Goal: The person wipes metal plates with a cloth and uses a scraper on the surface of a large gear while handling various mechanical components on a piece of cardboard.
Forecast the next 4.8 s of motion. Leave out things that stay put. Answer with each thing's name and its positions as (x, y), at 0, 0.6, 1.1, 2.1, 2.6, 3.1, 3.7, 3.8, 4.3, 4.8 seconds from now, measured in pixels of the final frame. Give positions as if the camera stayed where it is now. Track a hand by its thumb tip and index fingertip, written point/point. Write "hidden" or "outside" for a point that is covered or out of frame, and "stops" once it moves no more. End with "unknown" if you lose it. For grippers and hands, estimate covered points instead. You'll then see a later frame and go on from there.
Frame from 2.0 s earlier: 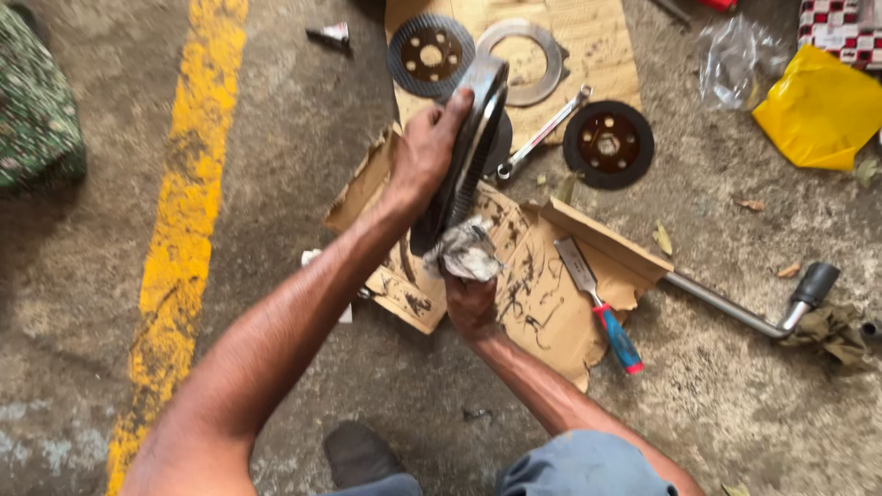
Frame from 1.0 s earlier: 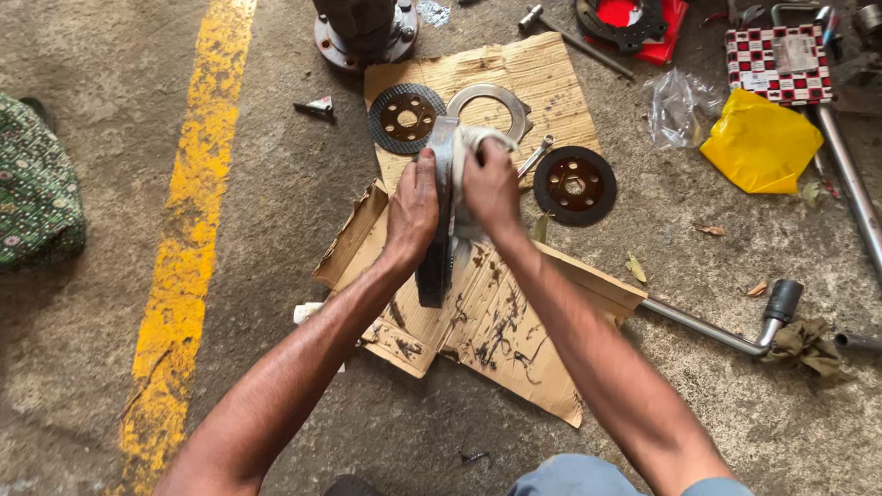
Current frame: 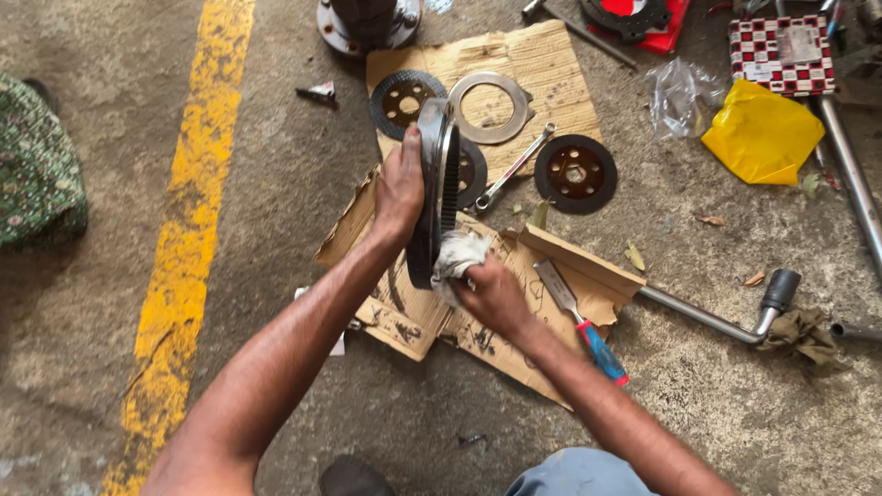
dirty white cloth: (459, 258) (439, 172) (433, 148) (455, 213) (453, 293) (469, 235) (432, 221) (441, 189) (619, 102) (628, 257)
left hand: (410, 130)/(426, 161) (402, 132)/(423, 162) (407, 132)/(420, 155) (418, 125)/(430, 160) (421, 130)/(429, 166) (423, 130)/(428, 166) (405, 128)/(428, 158) (413, 134)/(429, 161) (401, 139)/(423, 172) (402, 148)/(425, 167)
right hand: (450, 272)/(450, 264) (439, 186)/(439, 177) (444, 177)/(439, 156) (446, 246)/(450, 236) (448, 316)/(448, 307) (479, 245)/(478, 219) (443, 226)/(439, 227) (456, 179)/(449, 182) (658, 100)/(651, 92) (645, 271)/(645, 259)

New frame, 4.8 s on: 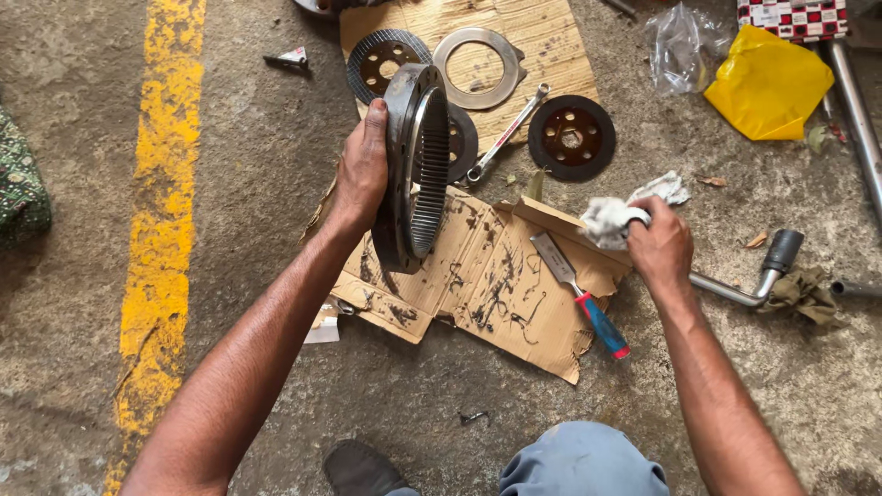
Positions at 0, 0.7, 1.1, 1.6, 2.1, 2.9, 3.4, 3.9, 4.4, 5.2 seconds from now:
large metal ring gear: (412, 168) (414, 163) (417, 160) (417, 166) (416, 153) (418, 185) (423, 188) stops
dirty white cloth: (623, 214) (630, 189) stops
scraper with blue and red handle: (582, 296) (574, 308) (618, 304) (633, 80) (503, 112) outside (551, 199) (601, 159) (577, 157) (624, 64)
left hand: (370, 104)/(400, 124) (376, 97)/(404, 125) (382, 94)/(399, 129) (388, 101)/(406, 132) (394, 164)/(400, 161) (415, 88)/(434, 143) (416, 91)/(426, 144) (419, 91)/(429, 136) (423, 92)/(433, 140) (432, 85)/(442, 134)
right hand: (639, 223)/(639, 209) (548, 267)/(553, 237) (563, 221)/(553, 190) (616, 70)/(596, 91) (544, 105)/(515, 110) (520, 49)/(507, 67) (555, 205)/(548, 178) (577, 179)/(573, 181) (543, 176)/(567, 185) (618, 91)/(617, 100)

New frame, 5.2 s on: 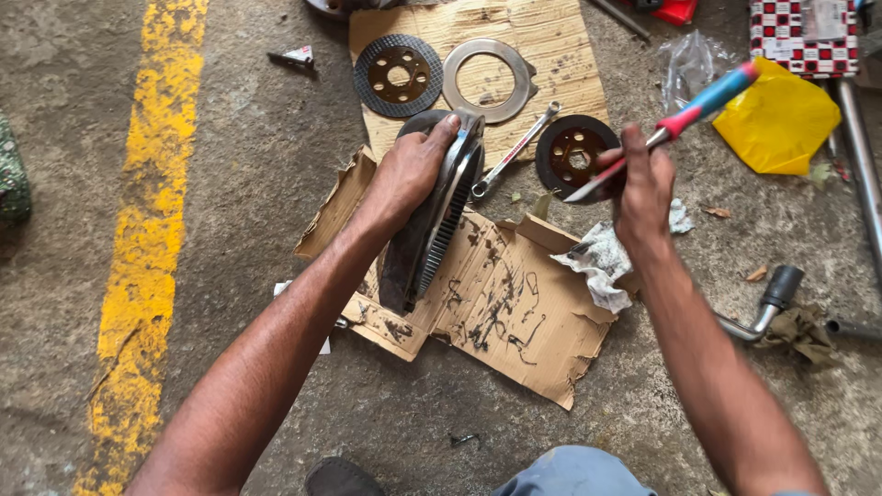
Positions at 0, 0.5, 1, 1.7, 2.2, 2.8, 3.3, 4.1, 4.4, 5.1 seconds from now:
large metal ring gear: (433, 214) (434, 215) (437, 216) (440, 217) (440, 216) (439, 219) (444, 217) (444, 217) (444, 195) (435, 216)
scraper with blue and red handle: (659, 135) (586, 80) (561, 51) (557, 50) (548, 71) (552, 71) (556, 61) (553, 63) (556, 112) (531, 92)
left hand: (449, 116)/(453, 162) (446, 116)/(453, 163) (455, 116)/(448, 161) (464, 122)/(449, 158) (462, 121)/(449, 163) (460, 124)/(445, 160) (463, 124)/(449, 163) (468, 123)/(455, 162) (451, 166)/(454, 179) (444, 123)/(463, 169)
right hand: (628, 135)/(625, 142) (545, 89)/(545, 83) (534, 59)/(545, 55) (529, 65)/(542, 55) (523, 80)/(531, 68) (526, 75)/(534, 62) (524, 82)/(533, 67) (523, 79)/(531, 67) (515, 119)/(531, 103) (501, 103)/(507, 95)

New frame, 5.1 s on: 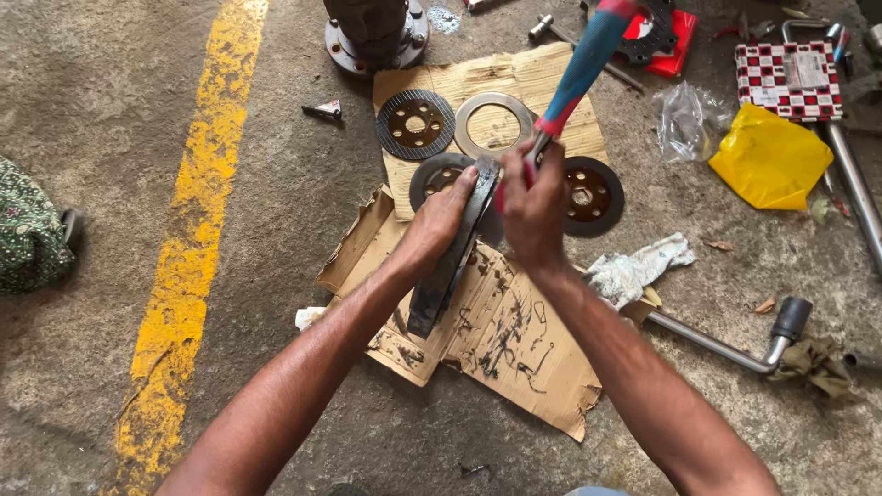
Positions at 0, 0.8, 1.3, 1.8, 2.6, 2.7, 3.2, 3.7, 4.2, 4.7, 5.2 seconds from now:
large metal ring gear: (455, 248) (458, 235) (461, 240) (456, 229) (466, 241) (467, 238) (466, 236) (464, 230) (442, 263) (442, 251) (446, 250)
scraper with blue and red handle: (543, 138) (521, 151) (535, 161) (519, 187) (582, 158) (591, 163) (591, 206) (635, 241) (624, 206) (556, 186) (542, 165)
left hand: (464, 165)/(481, 206) (474, 147)/(486, 185) (477, 161)/(497, 202) (446, 215)/(453, 243) (497, 156)/(490, 203) (497, 154)/(493, 201) (498, 146)/(496, 200) (443, 257)/(445, 266) (462, 197)/(451, 247) (460, 160)/(469, 200) (467, 155)/(475, 199)
right hand: (516, 147)/(521, 140) (500, 162)/(507, 152) (503, 177)/(514, 167) (484, 201)/(497, 196) (547, 168)/(555, 162) (555, 167)/(561, 164) (550, 202)/(558, 199) (609, 236)/(609, 231) (567, 233)/(570, 211) (502, 210)/(516, 196) (494, 197)/(505, 189)

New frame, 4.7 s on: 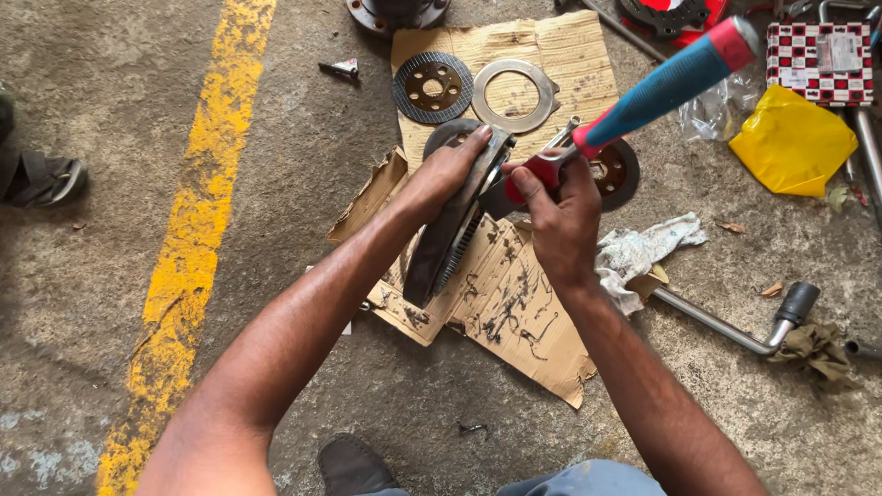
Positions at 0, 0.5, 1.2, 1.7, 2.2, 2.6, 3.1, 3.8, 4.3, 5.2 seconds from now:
scraper with blue and red handle: (576, 149) (563, 129) (621, 152) (599, 117) (596, 174) (600, 139) (561, 219) (584, 190) (610, 151) (600, 117)
left hand: (481, 127)/(486, 171) (489, 124)/(492, 170) (495, 121)/(495, 160) (494, 116)/(499, 155) (494, 115)/(485, 158) (495, 114)/(487, 156) (493, 114)/(485, 154) (491, 109)/(483, 152) (491, 110)/(475, 150) (491, 105)/(484, 148)
right hand: (522, 171)/(536, 157) (515, 159)/(525, 152) (558, 163)/(569, 159) (540, 143)/(549, 134) (555, 166)/(560, 163) (543, 161)/(552, 148) (516, 205)/(511, 190) (536, 172)/(534, 173) (533, 160)/(531, 158) (536, 136)/(531, 140)

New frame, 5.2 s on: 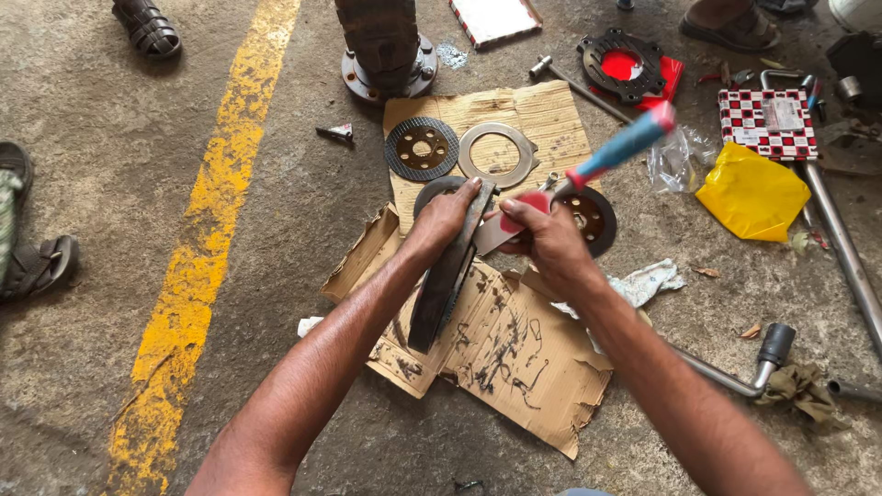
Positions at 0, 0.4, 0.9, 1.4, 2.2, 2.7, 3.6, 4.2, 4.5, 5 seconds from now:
scraper with blue and red handle: (566, 186) (559, 262) (538, 340) hidden hidden (549, 326) stops
left hand: (473, 177)/(469, 213) (472, 180)/(461, 211) (476, 180)/(461, 214) (474, 183)/(469, 220) (479, 182)/(465, 216) (476, 180)/(469, 217) (477, 185)/(467, 218) (478, 189)/(472, 227) (483, 189)/(471, 226) (487, 190)/(472, 229)
right hand: (514, 202)/(510, 206) (525, 232)/(517, 233) (528, 367)/(533, 371) (490, 245)/(484, 243) (515, 220)/(514, 230) (507, 227)/(508, 223) (570, 226)/(580, 205) (503, 242)/(506, 252) (496, 248)/(493, 244) (496, 242)/(498, 245)

